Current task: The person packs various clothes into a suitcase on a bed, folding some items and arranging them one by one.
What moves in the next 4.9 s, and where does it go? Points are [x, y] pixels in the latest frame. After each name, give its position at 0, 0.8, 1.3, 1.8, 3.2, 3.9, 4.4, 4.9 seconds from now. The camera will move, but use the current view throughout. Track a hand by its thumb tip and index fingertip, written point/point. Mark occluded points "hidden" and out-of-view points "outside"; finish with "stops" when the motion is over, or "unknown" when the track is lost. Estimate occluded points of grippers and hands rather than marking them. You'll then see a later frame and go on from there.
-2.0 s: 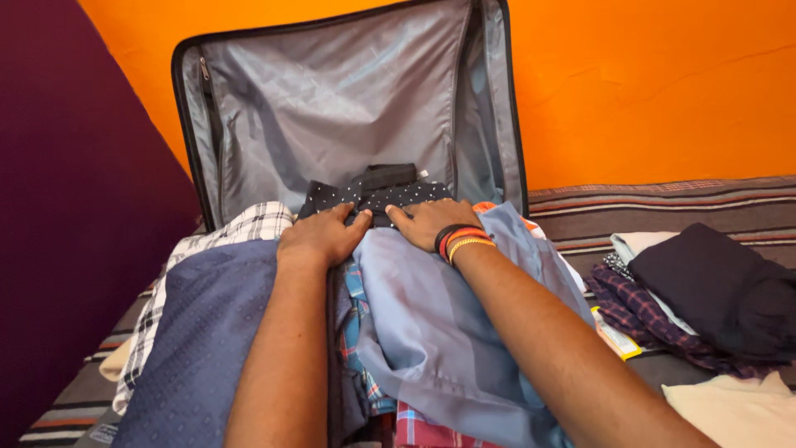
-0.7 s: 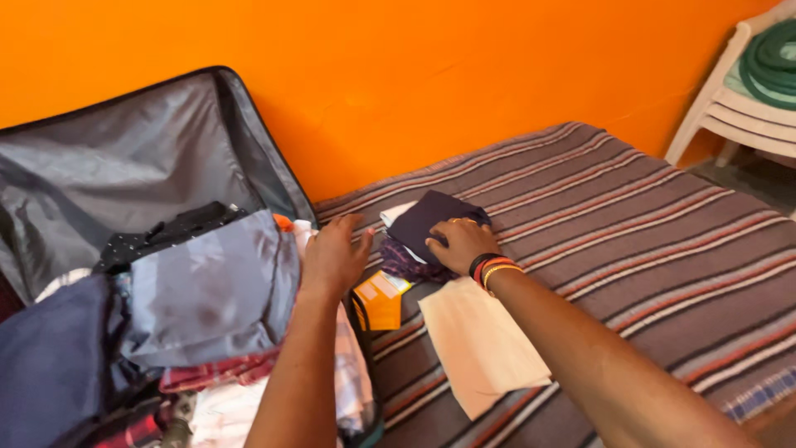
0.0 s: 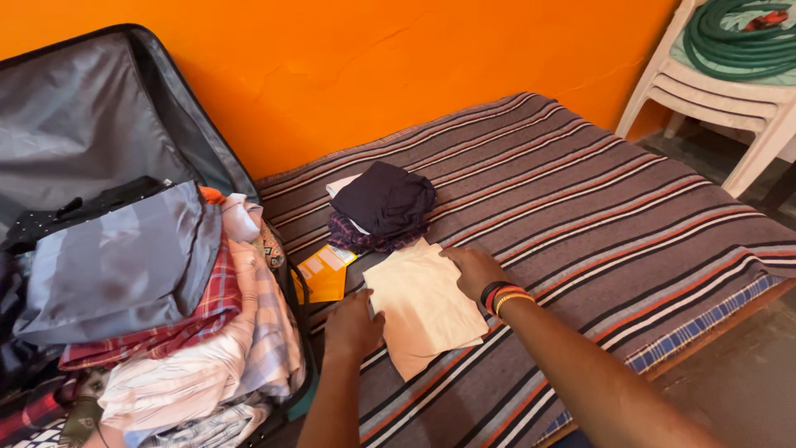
folded cream garment: [423, 302] [418, 285] [421, 294] [427, 308] [234, 243] [1, 233] [37, 256] outside
left hand: [383, 314]/[369, 291] [401, 317]/[380, 308] [405, 305]/[393, 310] [406, 301]/[402, 301] [187, 217]/[228, 216] outside outside [49, 256]/[6, 251]
right hand: [465, 271]/[441, 252] [415, 333]/[425, 289] [436, 293]/[456, 273] [443, 276]/[450, 286] [291, 207]/[272, 225] [90, 173]/[78, 177] [104, 228]/[107, 226] [79, 250]/[84, 226]

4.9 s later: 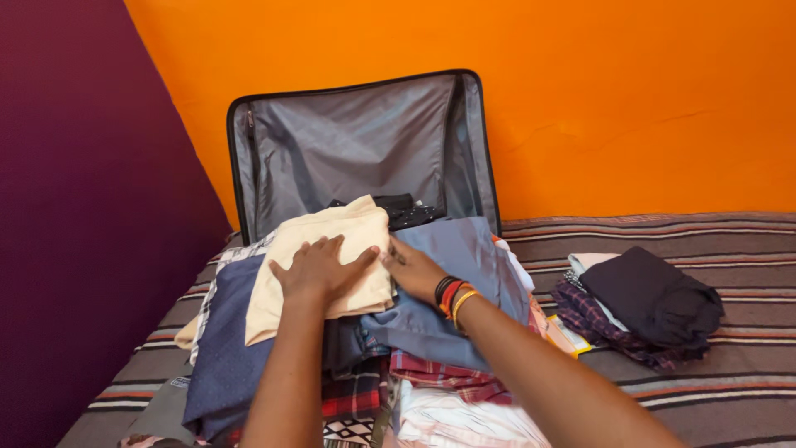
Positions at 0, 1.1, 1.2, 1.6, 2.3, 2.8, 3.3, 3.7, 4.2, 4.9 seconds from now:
left hand: [375, 258]/[337, 239] [373, 265]/[331, 240] [374, 265]/[331, 240] [374, 262]/[332, 237] [373, 264]/[332, 240] [370, 265]/[331, 241] [373, 263]/[332, 238] [372, 263]/[331, 239] [371, 264]/[331, 240] [356, 258]/[328, 229]
right hand: [384, 257]/[384, 235] [419, 269]/[433, 242] [420, 269]/[434, 241] [421, 266]/[435, 240] [421, 268]/[435, 241] [404, 182]/[424, 145] [414, 264]/[422, 239] [412, 265]/[420, 240] [411, 265]/[420, 241] [431, 260]/[444, 241]

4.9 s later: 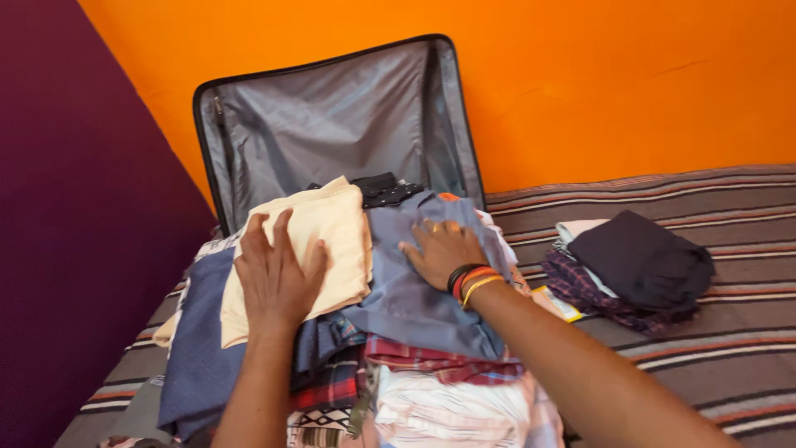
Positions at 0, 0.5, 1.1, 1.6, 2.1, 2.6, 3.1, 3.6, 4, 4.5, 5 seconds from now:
dark navy shirt: [642, 259] [642, 259] [642, 259] [636, 269] [666, 307] [696, 377] [677, 325] [701, 333] [718, 424] outside outside
left hand: [321, 246]/[289, 217] [331, 247]/[318, 243] [574, 272]/[559, 266] [596, 311]/[581, 301] [689, 338]/[630, 278] [709, 260]/[690, 271] [664, 269]/[644, 245] [679, 267]/[681, 240] outside outside outside
right hand: [404, 241]/[418, 220] [563, 241]/[582, 241] [678, 286]/[692, 285] [645, 330]/[637, 320] [677, 267]/[671, 241] [739, 310]/[739, 271] outside outside outside/[792, 259] outside outside

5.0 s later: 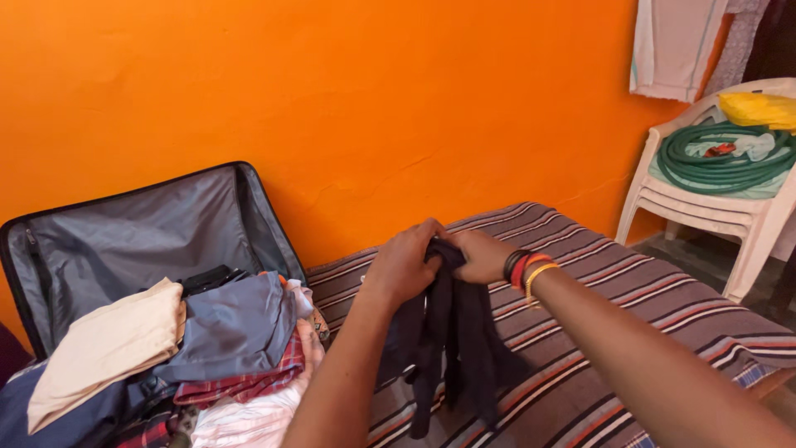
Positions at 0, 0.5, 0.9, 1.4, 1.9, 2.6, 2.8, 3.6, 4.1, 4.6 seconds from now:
dark navy shirt: [453, 330] [466, 306] [440, 312] [470, 310] [452, 318] [427, 315] [420, 321] [435, 315] [434, 299] [459, 309]
left hand: [439, 263]/[435, 232] [402, 313]/[398, 295] [396, 239]/[388, 224] [395, 261]/[383, 230] [366, 204]/[360, 191] [348, 196]/[353, 181] [360, 196]/[363, 179] [399, 214]/[394, 181] [403, 176]/[395, 148] [436, 217]/[437, 192]
right hand: [458, 269]/[440, 241] [469, 221]/[457, 216] [440, 279]/[432, 221] [463, 227]/[454, 218] [463, 250]/[453, 228] [442, 272]/[438, 236] [408, 282]/[410, 241] [420, 254]/[426, 228] [431, 278]/[432, 262] [476, 232]/[480, 224]

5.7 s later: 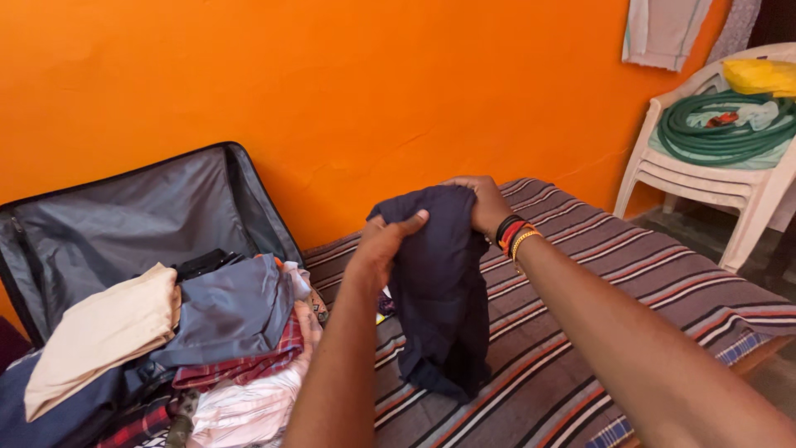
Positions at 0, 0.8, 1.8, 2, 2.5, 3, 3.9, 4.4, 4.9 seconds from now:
dark navy shirt: [440, 286] [418, 278] [425, 258] [426, 258] [418, 266] [421, 257] [460, 275] [453, 289] [449, 292]
left hand: [423, 214]/[417, 215] [402, 206]/[396, 195] [401, 214]/[353, 200] [407, 211]/[400, 199] [405, 197]/[398, 180] [405, 192]/[396, 174] [384, 280]/[415, 270] [429, 254]/[417, 216] [438, 296]/[428, 242]
right hand: [446, 202]/[438, 193] [462, 194]/[445, 194] [443, 208]/[438, 182] [444, 204]/[440, 180] [438, 262]/[430, 215] [433, 285]/[424, 227] [485, 217]/[470, 216] [465, 222]/[451, 222] [461, 239]/[448, 238]

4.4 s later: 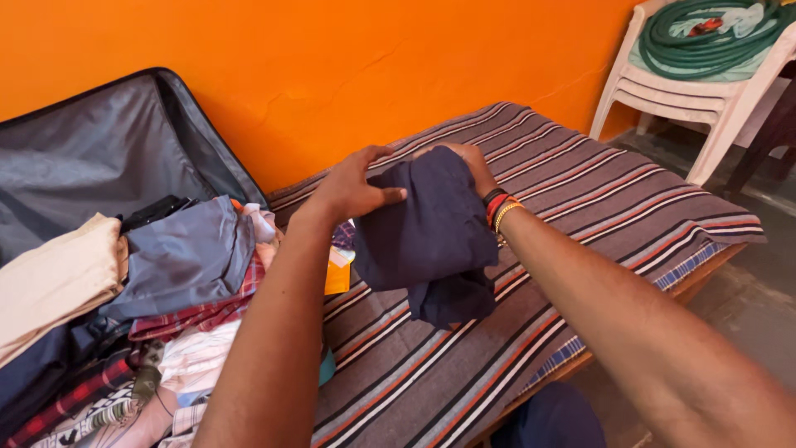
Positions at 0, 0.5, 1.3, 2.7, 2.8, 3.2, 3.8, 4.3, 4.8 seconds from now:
dark navy shirt: [429, 230] [425, 234] [398, 231] [436, 216] [440, 223] [427, 236] [430, 259] [425, 270] [394, 243]
left hand: [401, 194]/[387, 154] [412, 237]/[400, 182] [399, 223]/[397, 173] [406, 241]/[407, 195] [402, 264]/[406, 220] [397, 242]/[399, 209] [412, 273]/[406, 202] [418, 268]/[395, 240] [391, 226]/[359, 227]
right hand: [439, 159]/[425, 160] [436, 178]/[422, 177] [423, 257]/[418, 201] [445, 204]/[447, 189] [450, 200]/[452, 184] [438, 200]/[434, 184] [426, 213]/[416, 203] [427, 211]/[417, 200] [434, 186]/[427, 201]

